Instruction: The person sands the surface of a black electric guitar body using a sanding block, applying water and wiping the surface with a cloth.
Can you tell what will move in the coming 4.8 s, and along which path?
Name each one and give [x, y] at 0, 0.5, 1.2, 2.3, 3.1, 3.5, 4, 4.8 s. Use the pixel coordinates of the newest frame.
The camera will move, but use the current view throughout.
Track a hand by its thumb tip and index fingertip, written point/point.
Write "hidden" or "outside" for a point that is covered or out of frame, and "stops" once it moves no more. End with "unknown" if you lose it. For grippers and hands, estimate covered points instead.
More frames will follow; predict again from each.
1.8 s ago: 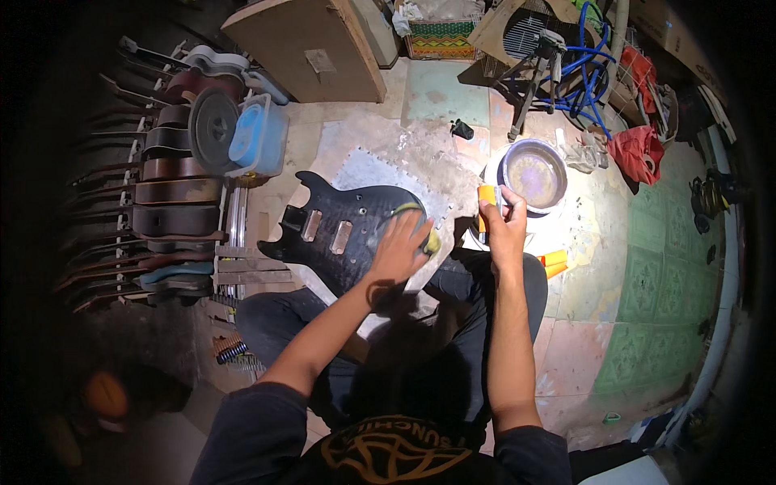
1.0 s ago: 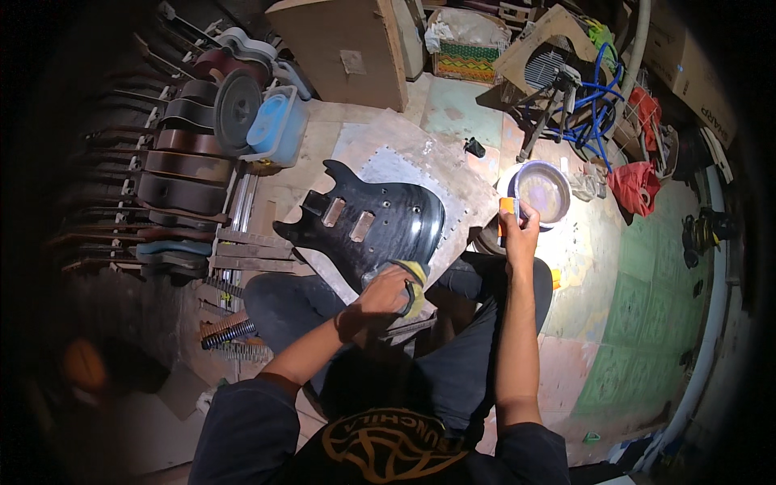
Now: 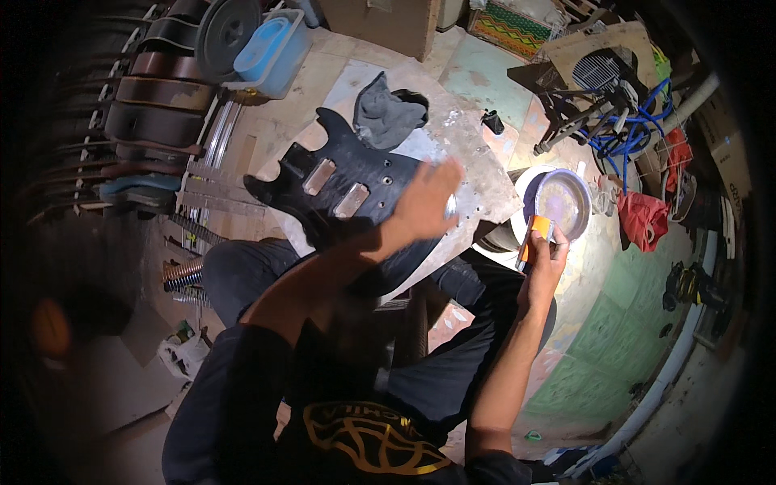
sanding block with orange sandpaper: [536, 238] [531, 233] [532, 235] [585, 298] [587, 289] [587, 287] [585, 293] [579, 293]
left hand: [455, 218]/[458, 172] [449, 195]/[440, 151] [467, 276]/[472, 223] [442, 257]/[434, 203] [456, 239]/[450, 187] [457, 255]/[445, 201] [428, 195]/[406, 157] [455, 245]/[450, 197]
right hand: [535, 232]/[548, 223] [529, 228]/[543, 219] [532, 228]/[546, 220] [606, 304]/[595, 273] [608, 291]/[594, 262] [608, 292]/[594, 261] [605, 300]/[594, 268] [597, 301]/[588, 268]

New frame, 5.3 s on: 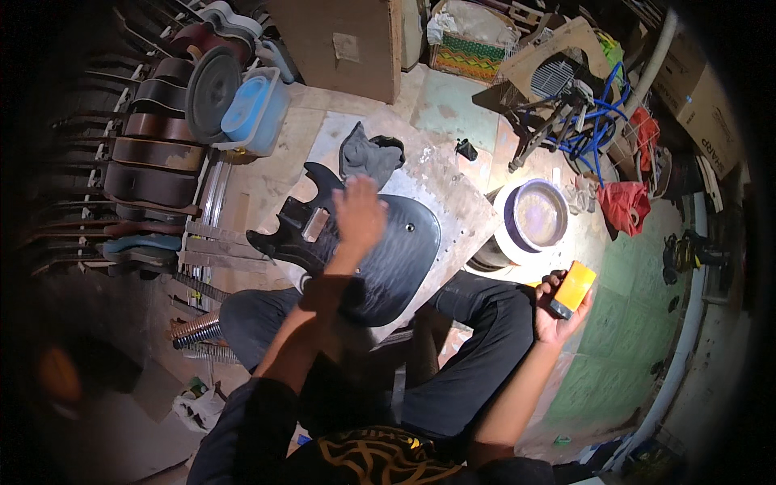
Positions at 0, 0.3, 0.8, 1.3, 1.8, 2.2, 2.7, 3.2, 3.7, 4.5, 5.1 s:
sanding block with orange sandpaper: [571, 290] [569, 288] [562, 281] [501, 368] [518, 360] [531, 352] [549, 342] [573, 318] [447, 308] [416, 332] [415, 328]
left hand: [382, 203]/[370, 180] [418, 269]/[419, 235] [424, 305]/[426, 268] [407, 278]/[400, 241] [380, 214]/[358, 184] [401, 260]/[395, 220] [312, 266]/[285, 203] [344, 281]/[295, 236] [374, 291]/[353, 260] [415, 328]/[418, 305] [407, 322]/[405, 305]
right hand: [591, 291]/[574, 265] [587, 287]/[569, 261] [584, 281]/[567, 258] [501, 353]/[504, 348] [464, 368]/[472, 363] [469, 361]/[476, 358] [561, 337]/[556, 330] [591, 318]/[584, 301] [449, 307]/[459, 281] [427, 321]/[418, 301] [433, 314]/[413, 299]

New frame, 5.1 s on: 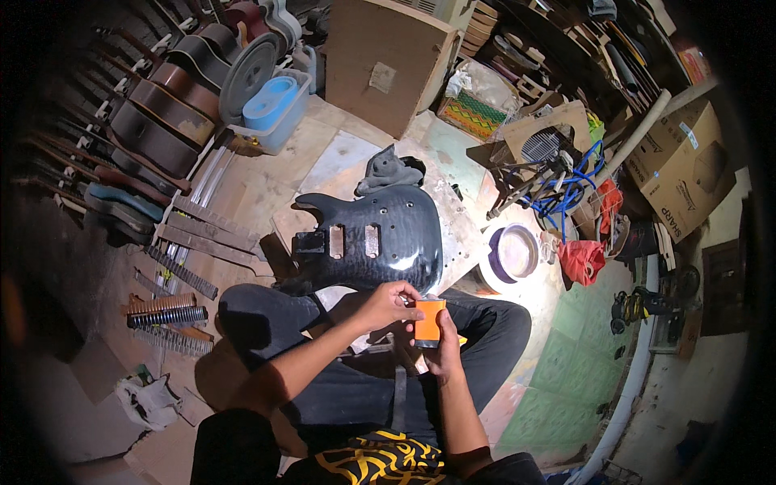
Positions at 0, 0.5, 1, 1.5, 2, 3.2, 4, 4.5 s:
sanding block with orange sandpaper: [428, 323] [423, 329] [461, 311] [524, 253] [514, 256] [398, 238] [414, 261] [432, 268]
left hand: [423, 315]/[420, 303] [405, 319]/[402, 313] [389, 285]/[383, 277] [330, 291]/[324, 245] [344, 288]/[332, 244] [372, 220]/[369, 202] [370, 216]/[367, 198] [367, 216]/[364, 196]
right hand: [448, 309]/[426, 299] [441, 312]/[412, 304] [474, 308]/[457, 289] [519, 259]/[530, 244] [511, 261]/[520, 251] [401, 248]/[396, 231] [417, 269]/[419, 251] [426, 269]/[436, 254]

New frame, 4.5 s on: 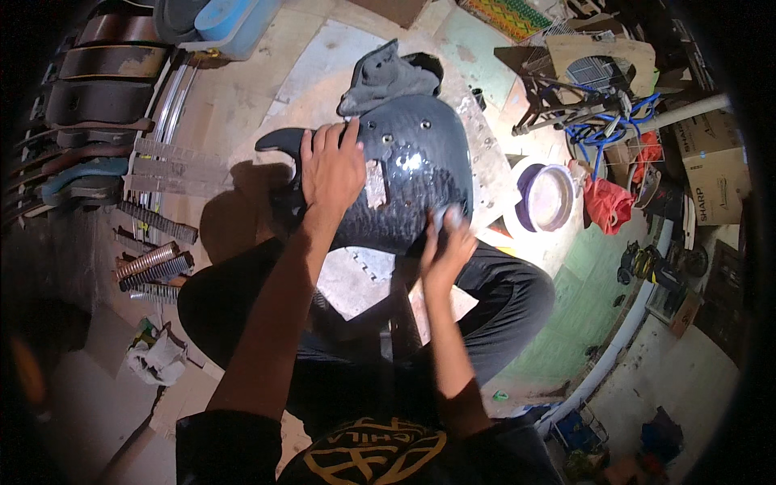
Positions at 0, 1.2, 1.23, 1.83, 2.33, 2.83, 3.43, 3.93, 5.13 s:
black electric guitar body: [381, 182] [382, 181] [381, 180] [381, 177] [372, 184] [371, 198] stops
sanding block with orange sandpaper: [446, 219] [444, 229] [448, 219] [450, 205] [472, 249] [458, 225] [441, 259] [440, 265] [443, 271]
left hand: [359, 147]/[354, 119] [357, 145]/[353, 118] [356, 145]/[353, 118] [358, 142]/[353, 115] [336, 160]/[313, 139] [371, 195]/[349, 163] [430, 255]/[434, 228] [420, 252]/[419, 238] [431, 259]/[429, 244]
right hand: [438, 218]/[453, 202] [437, 231]/[457, 215] [442, 223]/[462, 207] [446, 211]/[467, 195] [497, 246]/[483, 219] [484, 212]/[462, 189] [474, 242]/[435, 214] [479, 251]/[434, 223] [498, 267]/[451, 227]

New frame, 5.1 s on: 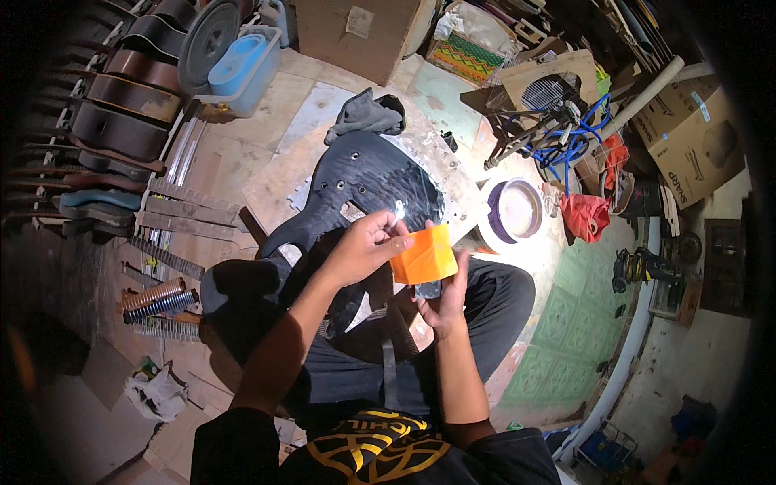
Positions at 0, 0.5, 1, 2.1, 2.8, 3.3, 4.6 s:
sanding block with orange sandpaper: [424, 258] [417, 266] [433, 261] [433, 209] [425, 185] [434, 198] [435, 192]
left hand: [411, 242]/[409, 234] [414, 249]/[420, 238] [424, 257]/[420, 240] [352, 190]/[323, 167] stops
right hand: [470, 249]/[428, 227] [443, 260]/[417, 242] [439, 263]/[444, 234] [429, 214]/[442, 196] [426, 203]/[430, 179] [431, 208]/[437, 184] [431, 208]/[444, 187]

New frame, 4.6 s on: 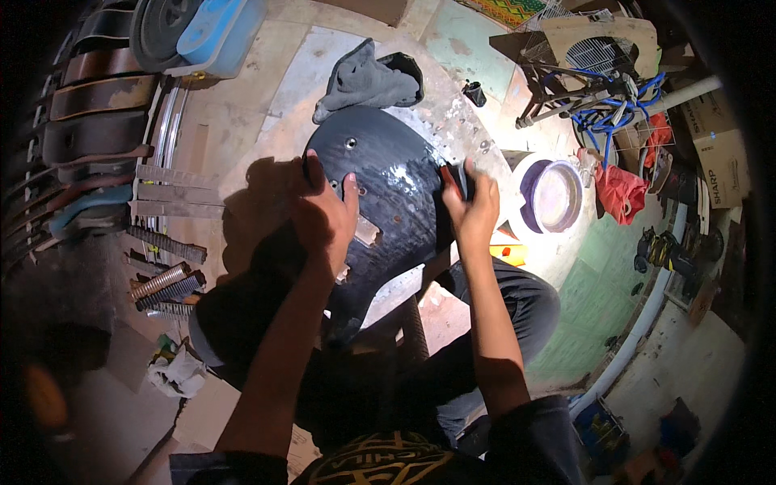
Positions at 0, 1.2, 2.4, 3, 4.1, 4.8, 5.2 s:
black electric guitar body: [370, 209] [370, 208] [371, 208] [366, 212] [353, 217] [357, 217] [361, 215]
sanding block with orange sandpaper: [455, 179] [432, 158] [446, 167] [439, 187] [390, 232] [395, 214] [427, 174]
right hand: [449, 199]/[467, 175] [430, 176]/[441, 154] [440, 184]/[456, 165] [430, 188]/[447, 175] [388, 229]/[392, 207] [391, 216]/[400, 195] [419, 192]/[433, 176]

